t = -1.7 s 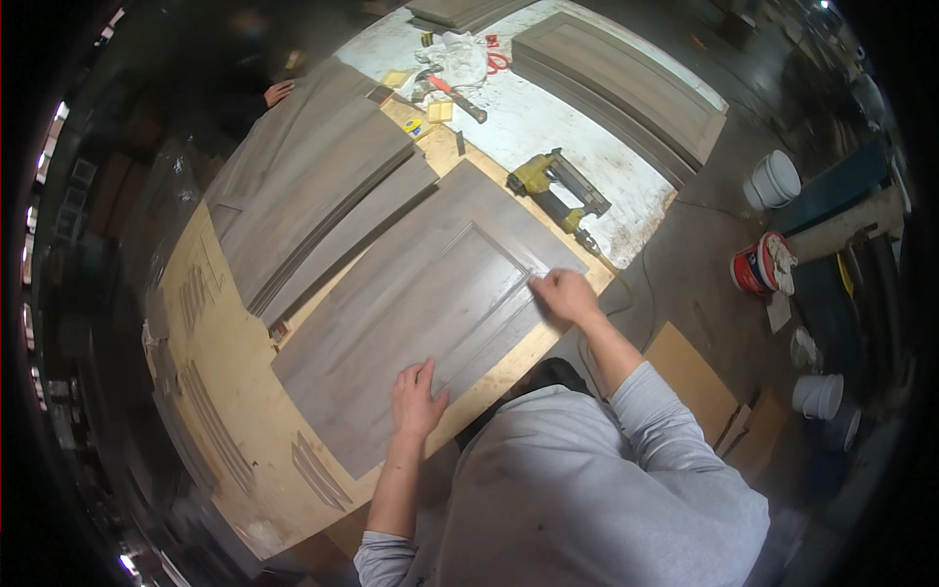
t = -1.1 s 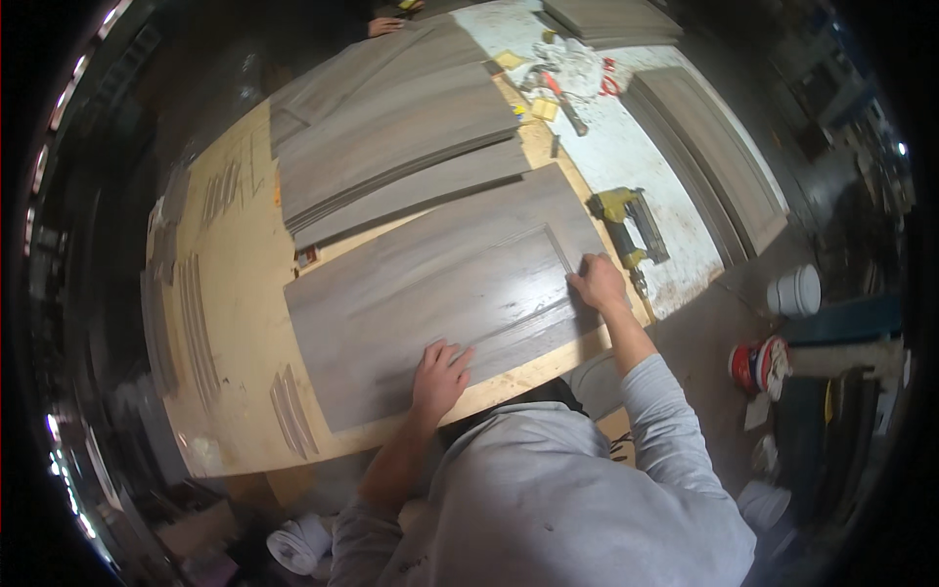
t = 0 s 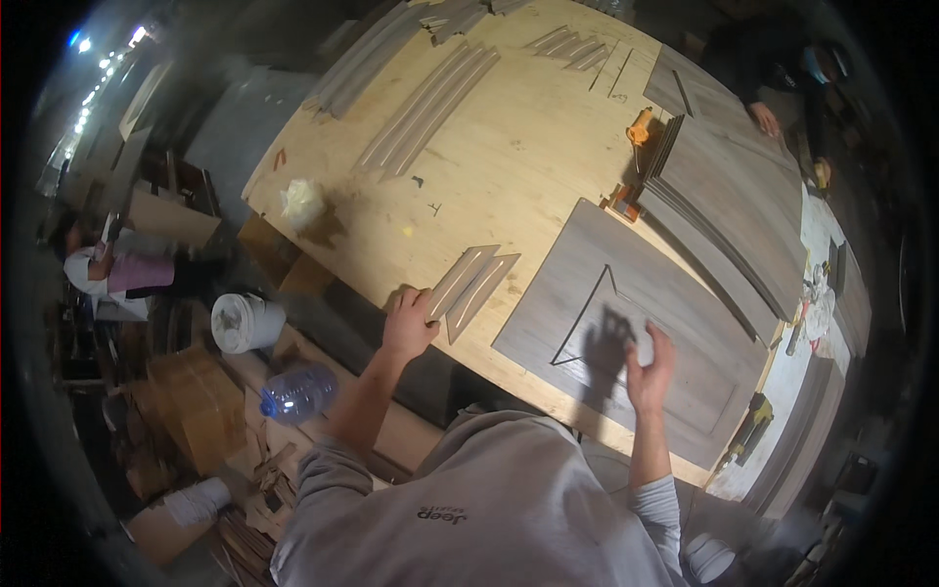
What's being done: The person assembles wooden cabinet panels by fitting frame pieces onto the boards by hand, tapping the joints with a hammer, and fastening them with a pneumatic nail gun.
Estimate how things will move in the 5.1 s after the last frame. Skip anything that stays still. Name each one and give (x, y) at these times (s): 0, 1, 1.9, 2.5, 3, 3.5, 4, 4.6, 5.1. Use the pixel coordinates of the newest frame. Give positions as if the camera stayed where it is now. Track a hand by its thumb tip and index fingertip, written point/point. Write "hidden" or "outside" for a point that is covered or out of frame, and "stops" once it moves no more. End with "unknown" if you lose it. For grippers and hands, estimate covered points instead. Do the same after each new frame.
short mitred wooden frame piece: (453, 283) (633, 345) (591, 299) (593, 299) (595, 302) (592, 310) (590, 317) (590, 312) (575, 300)
left hand: (432, 324)/(427, 290) (588, 347)/(618, 332) (586, 333)/(570, 307) (593, 332)/(577, 313) (594, 333)/(580, 310) (582, 373)/(576, 332) (560, 380)/(571, 349) (575, 369)/(572, 332) (573, 327)/(562, 300)
right hand: (633, 346)/(649, 326) (642, 332)/(629, 337) (616, 303)/(621, 275) (619, 305)/(622, 277) (620, 305)/(623, 278) (602, 289)/(607, 267) (602, 288)/(608, 269) (640, 308)/(653, 286) (715, 412)/(726, 412)

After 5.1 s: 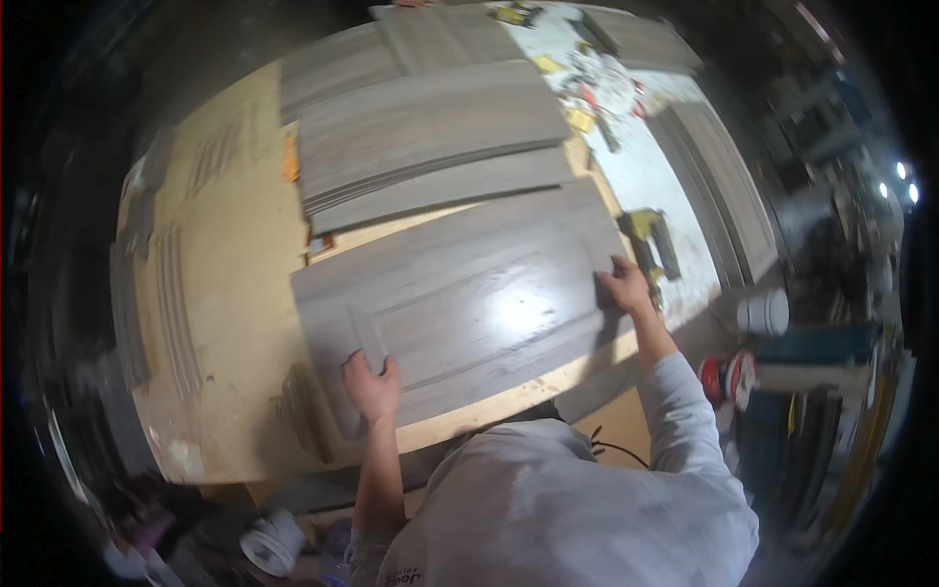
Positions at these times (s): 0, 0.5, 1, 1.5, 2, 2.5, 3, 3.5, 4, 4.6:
grey wooden cabinet door panel: (491, 311) (484, 325) (499, 353) (542, 355) (553, 356) (555, 360) (555, 348) (558, 345) (554, 355) (561, 373)
short mitred wooden frame piece: (367, 343) (342, 363) (367, 400) (527, 398) (552, 403) (560, 409) (556, 414) (559, 414) (544, 424) (563, 432)
yellow pneumatic nail gun: (647, 242) (647, 242) (647, 242) (647, 242) (647, 242) (647, 242) (647, 242) (652, 244) (655, 421) (605, 410)
left hand: (390, 360)/(363, 350) (367, 372)/(337, 362) (376, 356)/(354, 337) (596, 351)/(608, 342) (592, 346)/(601, 340) (593, 349)/(602, 342) (584, 375)/(605, 346) stops
right hand: (601, 273)/(616, 258) (588, 297)/(600, 281) (604, 346)/(619, 334) (578, 372)/(600, 372) (581, 369)/(604, 371) (578, 371)/(601, 370) (670, 314)/(682, 306) (636, 253)/(643, 236) (656, 426)/(661, 405) (592, 424)/(607, 393)

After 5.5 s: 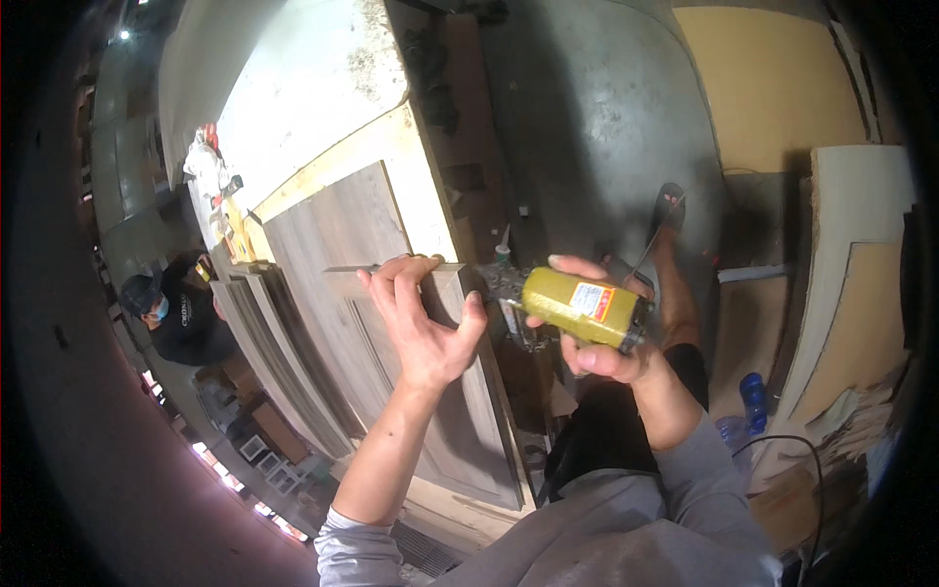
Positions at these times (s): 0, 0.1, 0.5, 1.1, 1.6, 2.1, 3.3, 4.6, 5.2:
grey wooden cabinet door panel: (428, 393) (420, 393) (422, 405) (416, 426) (424, 427) (421, 426) (429, 420) (447, 415) (456, 365)
short mitred wooden frame piece: (464, 489) (457, 493) (428, 508) (355, 465) (333, 432) (334, 426) (339, 415) (367, 455) (349, 264)
yellow pneumatic nail gun: (569, 305) (589, 301) (644, 272) (639, 241) (609, 326) (595, 337) (564, 352) (302, 143) (302, 143)
left hand: (475, 299)/(433, 263) (473, 299)/(431, 263) (539, 369)/(512, 337) (441, 331)/(399, 326) (514, 368)/(471, 348) (504, 357)/(471, 350) (508, 367)/(467, 354) (499, 442)/(500, 437) (451, 402)/(435, 405)
right hand: (586, 356)/(553, 264) (598, 348)/(573, 257) (666, 313)/(645, 227) (665, 278)/(641, 198) (645, 364)/(601, 284) (630, 378)/(585, 304) (601, 394)/(552, 333) (427, 353)/(415, 331) (550, 425)/(556, 401)

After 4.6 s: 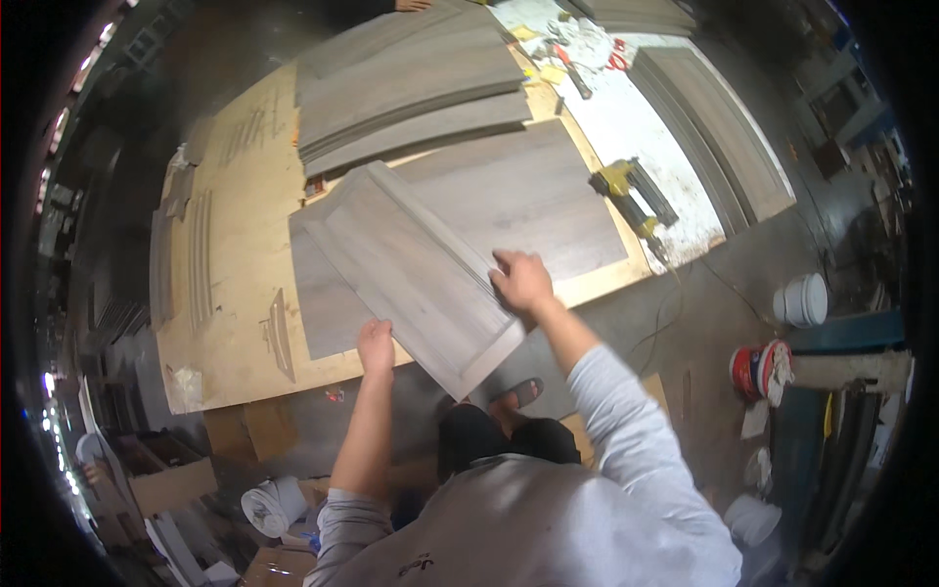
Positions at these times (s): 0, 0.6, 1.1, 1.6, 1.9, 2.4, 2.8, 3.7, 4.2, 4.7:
grey wooden cabinet door panel: (414, 279) (458, 279) (470, 282) (466, 295) (495, 291) (519, 286) (525, 285) (531, 280) (525, 284) (532, 298)
short mitred wooden frame piece: (336, 197) (539, 199) (566, 217) (567, 263) (573, 259) (572, 258) (572, 259) (572, 258) (572, 257) (579, 262)
yellow pneumatic nail gun: (631, 194) (631, 194) (631, 194) (631, 194) (631, 194) (631, 194) (631, 194) (633, 192) (688, 235) (590, 359)
left hand: (387, 326)/(381, 322) (404, 271)/(387, 253) (420, 268)/(410, 247) (417, 251)/(414, 233) (550, 273)/(563, 257) (575, 284)/(580, 275) (574, 282)/(579, 275) (566, 316)/(585, 287) (568, 311)/(585, 284) (566, 305)/(587, 283)
right hand: (497, 269)/(500, 254) (450, 367)/(456, 363) (469, 338)/(470, 359) (497, 335)/(489, 350) (564, 318)/(554, 333) (559, 316)/(553, 331) (564, 318)/(556, 329) (624, 208)/(630, 199) (671, 245)/(710, 235) (576, 370)/(601, 346)

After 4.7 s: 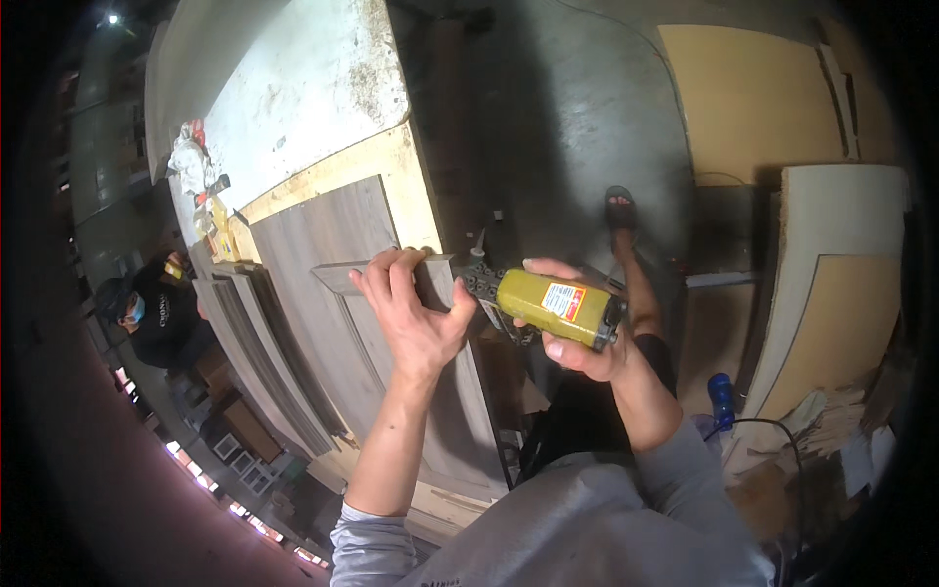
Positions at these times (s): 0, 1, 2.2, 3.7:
grey wooden cabinet door panel: (418, 382) (419, 384) (400, 418) (417, 423)
short mitred wooden frame piece: (384, 274) (383, 277) (464, 374) (499, 400)
yellow pneumatic nail gun: (546, 304) (578, 289) (597, 286) (532, 344)
left hand: (460, 288)/(423, 254) (458, 292)/(420, 259) (421, 338)/(387, 332) (486, 372)/(446, 356)
right hand: (550, 348)/(533, 262) (590, 330)/(564, 244) (623, 326)/(593, 248) (564, 379)/(522, 316)

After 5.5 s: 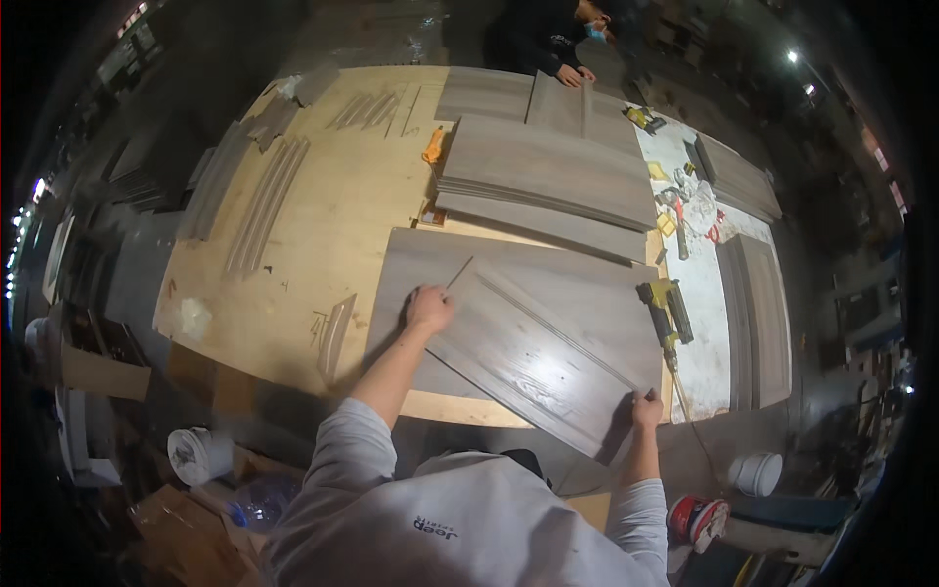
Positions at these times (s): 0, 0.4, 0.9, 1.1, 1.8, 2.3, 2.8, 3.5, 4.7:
grey wooden cabinet door panel: (531, 352) (515, 324) (502, 347) (505, 341) (513, 324) (515, 325) (506, 337) (524, 361) (517, 329)
short mitred wooden frame piece: (622, 423) (633, 367) (638, 341) (640, 342) (629, 336) (631, 338) (613, 344) (493, 466) (391, 311)
left hand: (453, 299)/(446, 292) (403, 276)/(401, 283) (354, 329)/(359, 336) (385, 345)/(371, 335) (398, 366)/(394, 340) (397, 366)/(393, 343) (462, 393)/(460, 389) (486, 331)/(472, 322) (399, 363)/(396, 341)
right hand: (633, 393)/(648, 388) (652, 335)/(650, 333) (661, 365)/(661, 352) (641, 377)/(645, 365) (613, 385)/(618, 367) (613, 386)/(622, 364) (559, 298)/(561, 282) (560, 397)/(571, 394) (615, 386)/(624, 363)

